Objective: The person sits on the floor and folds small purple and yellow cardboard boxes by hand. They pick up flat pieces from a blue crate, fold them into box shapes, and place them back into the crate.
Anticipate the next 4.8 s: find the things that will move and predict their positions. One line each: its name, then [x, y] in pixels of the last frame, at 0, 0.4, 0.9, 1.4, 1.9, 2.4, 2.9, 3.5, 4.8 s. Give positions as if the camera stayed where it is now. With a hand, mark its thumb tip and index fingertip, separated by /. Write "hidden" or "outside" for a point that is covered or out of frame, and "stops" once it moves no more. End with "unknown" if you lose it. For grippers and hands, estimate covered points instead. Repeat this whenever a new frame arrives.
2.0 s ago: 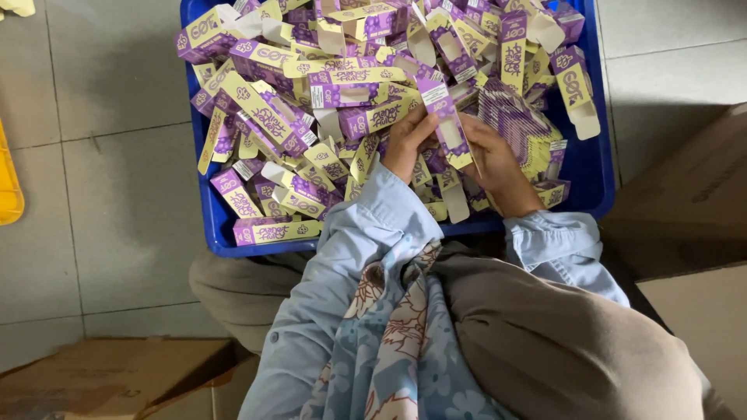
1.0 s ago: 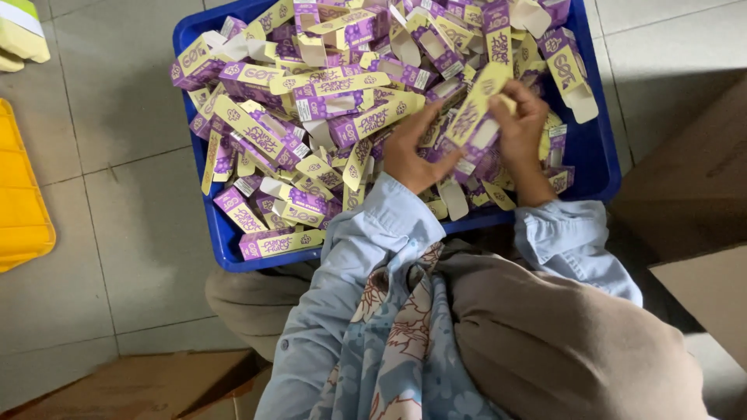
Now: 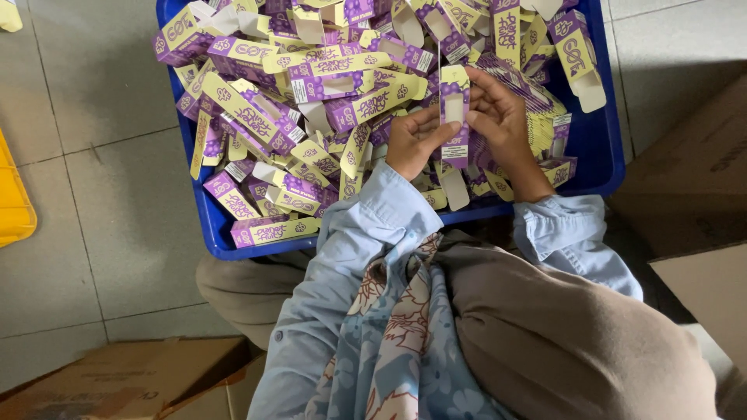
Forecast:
left hand: [454, 130]/[450, 108] [453, 131]/[450, 108] [454, 132]/[450, 107] [453, 133]/[449, 107] [453, 133]/[449, 107] [453, 133]/[449, 107] [442, 124]/[431, 96] [473, 155]/[450, 98] [457, 136]/[447, 95]
right hand: [469, 119]/[466, 70] [469, 120]/[465, 72] [468, 120]/[464, 72] [469, 119]/[466, 73] [468, 120]/[465, 73] [469, 121]/[464, 74] [475, 131]/[485, 58] [454, 136]/[470, 100] [463, 117]/[467, 86]

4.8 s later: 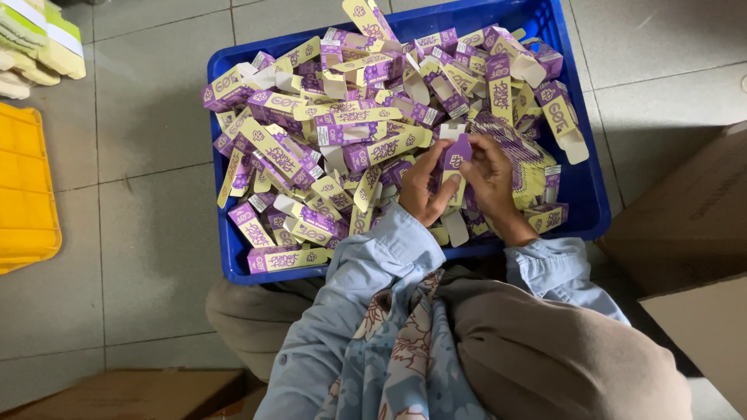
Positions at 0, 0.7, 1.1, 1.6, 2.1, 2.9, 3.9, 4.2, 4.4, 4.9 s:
small purple and yellow cardboard box: [453, 163] [454, 168] [457, 175] [460, 176] [459, 179] [456, 184] [457, 193] [455, 192] [459, 196] [454, 188]
left hand: [458, 178]/[449, 143] [461, 183]/[456, 150] [467, 187]/[460, 160] [459, 190]/[458, 156] [453, 194]/[450, 155] [464, 194]/[466, 168] [458, 208]/[462, 187] [454, 207]/[457, 189] [456, 211]/[452, 199] [456, 202]/[455, 195]
right hand: [463, 162]/[466, 137] [461, 168]/[459, 154] [459, 175]/[473, 134] [460, 182]/[467, 159] [457, 183]/[474, 167] [461, 189]/[462, 180] [471, 203]/[474, 185] [467, 187]/[466, 185] [464, 196]/[474, 177] [467, 207]/[475, 204]

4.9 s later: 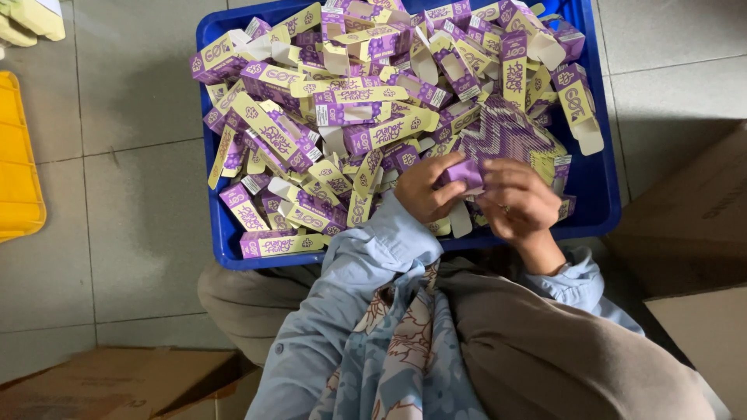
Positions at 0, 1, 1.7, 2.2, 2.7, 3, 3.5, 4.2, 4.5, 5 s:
small purple and yellow cardboard box: [463, 176] [465, 180] [469, 184] [464, 179] [462, 181] [450, 173] [439, 167] [430, 168] [425, 162] [452, 196]
left hand: [464, 191]/[464, 184] [465, 190]/[462, 184] [464, 193]/[482, 181] [465, 188]/[472, 170] [462, 188]/[474, 173] [476, 196]/[484, 185] [436, 150]/[426, 135] [392, 150]/[428, 148] [403, 160]/[388, 154] [454, 217]/[452, 214]
right hand: [477, 198]/[486, 195] [479, 189]/[477, 184] [484, 192]/[492, 186] [478, 187]/[481, 174] [476, 187]/[478, 186] [478, 195]/[489, 161] [506, 155]/[495, 152] [442, 211]/[439, 196] [453, 197]/[453, 174] [498, 195]/[461, 190]

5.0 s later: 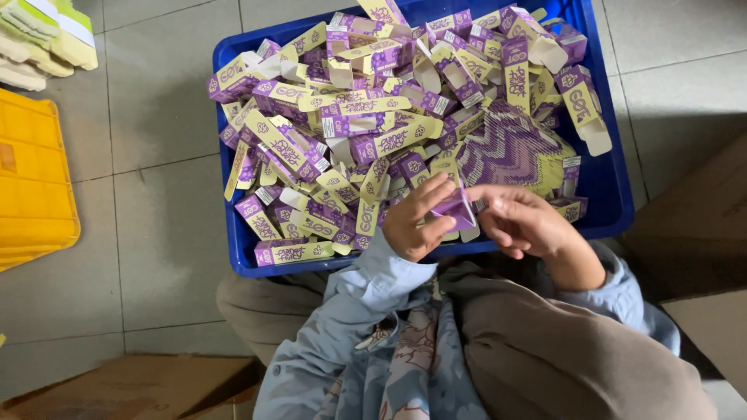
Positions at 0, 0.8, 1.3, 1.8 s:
left hand: [454, 221]/[452, 218] [465, 225]/[471, 218] [467, 234]/[450, 213] [466, 215]/[440, 196]
right hand: [496, 198]/[461, 195] [481, 196]/[476, 195] [486, 192]/[467, 220] [480, 193]/[459, 217]

